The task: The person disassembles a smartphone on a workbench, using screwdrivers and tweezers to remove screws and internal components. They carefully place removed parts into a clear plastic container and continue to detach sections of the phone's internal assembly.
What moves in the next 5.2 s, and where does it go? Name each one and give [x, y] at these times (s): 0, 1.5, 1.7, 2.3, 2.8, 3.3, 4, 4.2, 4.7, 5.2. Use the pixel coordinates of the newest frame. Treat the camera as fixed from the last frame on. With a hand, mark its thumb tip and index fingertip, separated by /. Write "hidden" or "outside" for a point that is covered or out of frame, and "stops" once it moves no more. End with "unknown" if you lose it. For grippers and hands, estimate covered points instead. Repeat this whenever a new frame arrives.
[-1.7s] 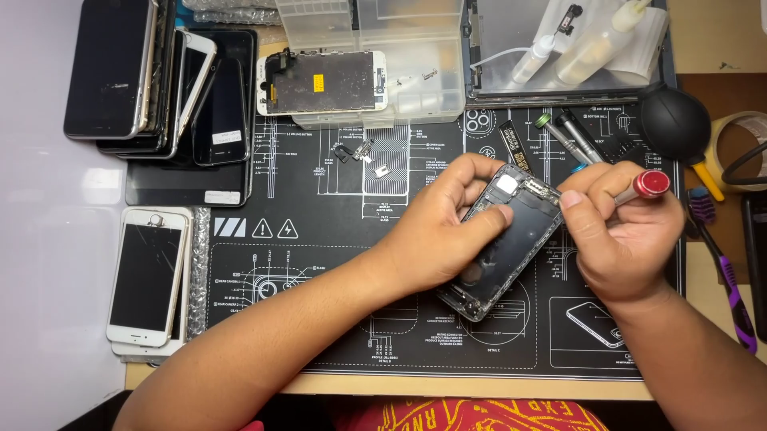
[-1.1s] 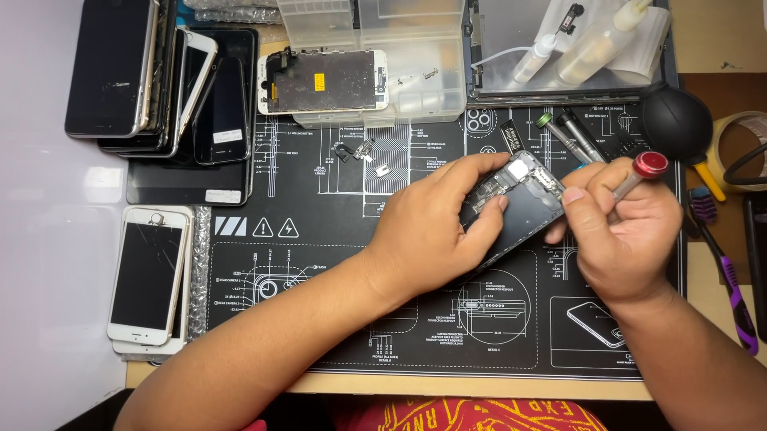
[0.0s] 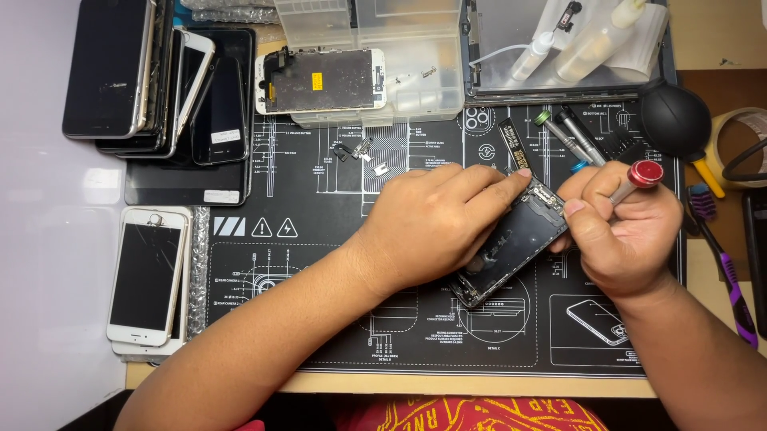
opened black smartphone chassis: [503, 243] [503, 222] [504, 220] [498, 221] [496, 222] [497, 224] [491, 221] [494, 222] [500, 226] [507, 220]
red-capped screwdriver: [618, 196] [621, 194] [617, 195] [606, 195] [603, 195] [592, 203] [594, 199] [599, 198] [609, 187] [608, 174]
small black phone speaker module: hidden hidden hidden hidden hidden hidden [513, 186] [511, 184] [512, 182] [499, 170]
left hand: [499, 205]/[522, 175] [500, 196]/[526, 166] [505, 192]/[526, 170] [510, 195]/[528, 181] [506, 203]/[520, 186] [515, 210]/[518, 182] [487, 187]/[501, 182] [484, 186]/[498, 181] [492, 183]/[499, 179] [492, 177]/[484, 189]
right hand: [567, 199]/[593, 225] [564, 205]/[597, 222] [563, 203]/[594, 222] [549, 199]/[587, 222] [548, 194]/[588, 222] [539, 202]/[577, 230] [543, 200]/[578, 224] [546, 198]/[580, 225] [554, 193]/[589, 220] [564, 180]/[584, 197]

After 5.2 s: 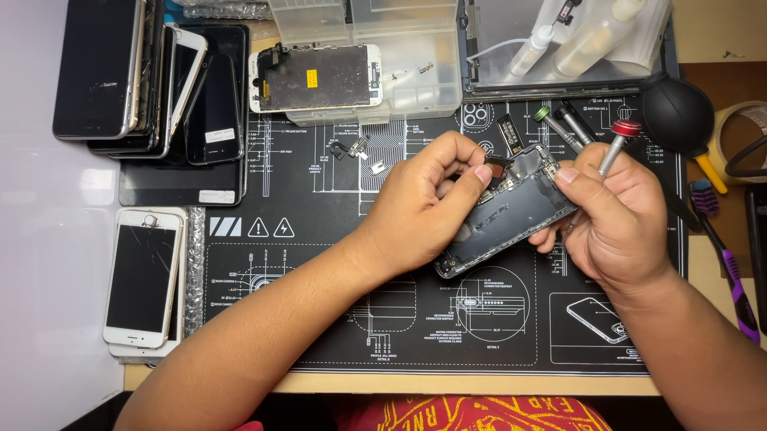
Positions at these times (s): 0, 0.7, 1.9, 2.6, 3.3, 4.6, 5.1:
opened black smartphone chassis: [503, 213] [504, 230] [475, 262] [499, 257] [417, 271] stops
red-capped screwdriver: [605, 165] [605, 168] [560, 203] [599, 193] [553, 212] [512, 243] [509, 246]
small black phone speaker module: [495, 162] [484, 147] hidden [453, 136] stops
left hand: [487, 169]/[479, 181] [474, 156]/[474, 164] [456, 151]/[460, 142] [490, 299]/[476, 250] [435, 267]/[440, 266] [435, 287]/[425, 263] [436, 283]/[426, 260]
right hand: [561, 171]/[581, 188] [558, 176]/[585, 197] [518, 217]/[556, 238] [577, 183]/[569, 218] [535, 212]/[536, 177] [487, 257]/[514, 231] [483, 260]/[516, 235]

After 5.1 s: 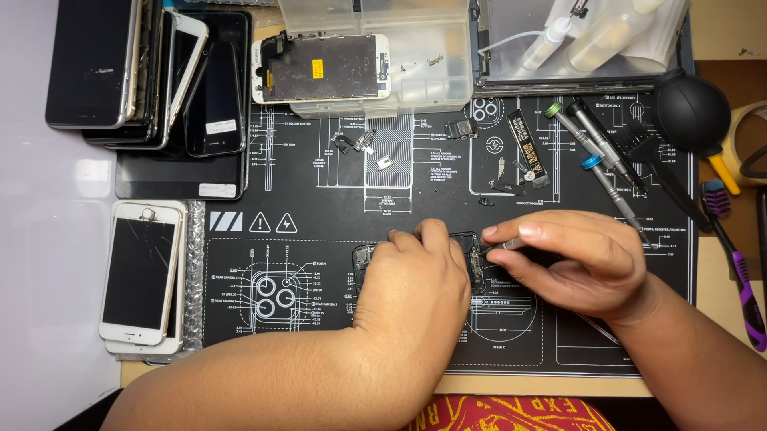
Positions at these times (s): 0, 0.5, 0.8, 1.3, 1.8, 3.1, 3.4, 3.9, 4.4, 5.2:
red-capped screwdriver: [518, 243] [507, 261] [504, 261] [503, 256] [507, 251] [511, 245] [522, 231] [527, 200] [504, 199] [487, 229]
left hand: [440, 280]/[430, 256] [442, 276]/[429, 258] [436, 274]/[425, 261] [429, 272]/[419, 257] [429, 274]/[420, 254] [434, 277]/[420, 260] [432, 272]/[419, 262] [428, 281]/[430, 229] [426, 280]/[419, 260] [424, 274]/[419, 263]
right hand: [491, 257]/[526, 232] [506, 279]/[508, 272] [495, 275]/[491, 271] [492, 267]/[506, 254] [483, 272]/[516, 247] [501, 253]/[523, 232] [514, 251]/[550, 202] [505, 204]/[520, 200] [488, 203]/[501, 195] [466, 228]/[448, 205]

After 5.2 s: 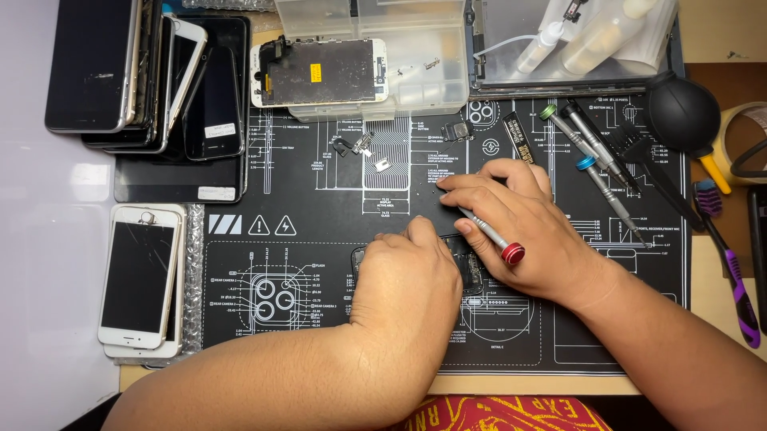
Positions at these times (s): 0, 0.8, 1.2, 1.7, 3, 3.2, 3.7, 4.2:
opened black smartphone chassis: [416, 269] [416, 270] [417, 270] [419, 270] [442, 279] stops
red-capped screwdriver: [483, 226] [502, 205] [529, 201] [547, 211] [579, 228] [558, 180] [580, 173] [567, 172]
left hand: [421, 272]/[416, 261] [422, 269]/[419, 258] [421, 272]/[416, 261] [403, 275]/[403, 260] [413, 322]/[407, 285] [421, 316]/[406, 286] stops
right hand: [462, 225]/[445, 203] [480, 202]/[455, 184] [499, 193]/[476, 185] [515, 209]/[529, 186] [567, 222]/[549, 232] [559, 186]/[540, 176] [559, 183]/[588, 163] [557, 176]/[577, 170]

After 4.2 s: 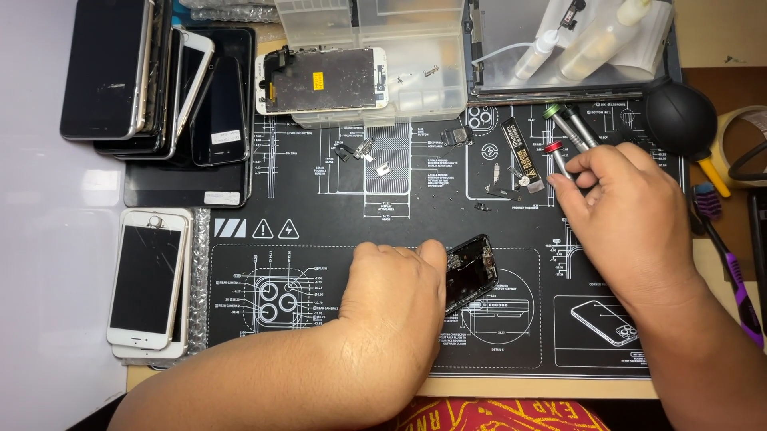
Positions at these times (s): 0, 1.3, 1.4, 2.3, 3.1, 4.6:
opened black smartphone chassis: [446, 281] [514, 233] [516, 231] [520, 229] [504, 232] [489, 274]
left hand: [423, 324]/[409, 291] [492, 241]/[467, 228] [490, 243]/[463, 223] [480, 224]/[482, 221] [464, 216]/[464, 223] [442, 258]/[454, 245]
right hand: [557, 181]/[577, 175] [527, 224]/[519, 195] [529, 221]/[520, 204] [543, 239]/[566, 187] [526, 243]/[548, 193] [501, 270]/[521, 243]

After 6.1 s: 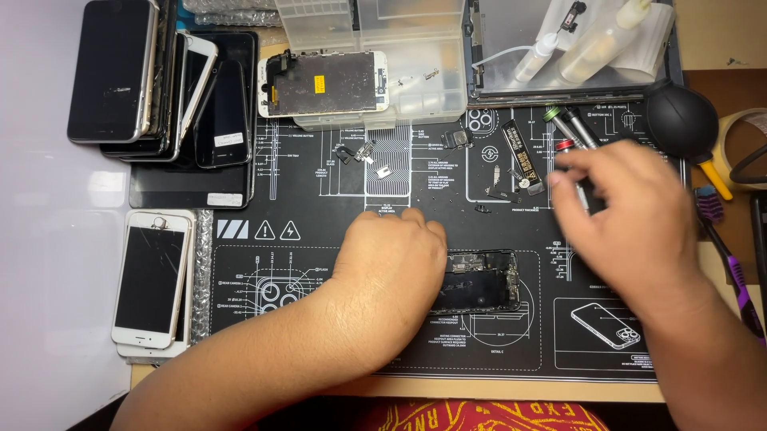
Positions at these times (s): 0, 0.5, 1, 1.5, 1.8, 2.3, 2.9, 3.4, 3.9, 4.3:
green-capped screwdriver: [574, 136] [565, 127] [565, 128] [630, 142] [538, 252] [481, 281] [468, 287] stops
left hand: [407, 263]/[417, 257] [405, 266]/[415, 256] [405, 264]/[415, 252] [399, 270]/[419, 258] [392, 273]/[416, 256] [401, 269]/[421, 259] [403, 267]/[420, 258] [413, 268]/[406, 253] stops
right hand: [560, 175]/[560, 161] [550, 147]/[557, 132] [546, 146]/[550, 133] [624, 138]/[716, 146] [542, 261]/[586, 262] [489, 285]/[515, 282] [477, 295]/[479, 291] [475, 288]/[470, 297] [467, 291]/[466, 300] [472, 288]/[470, 292]

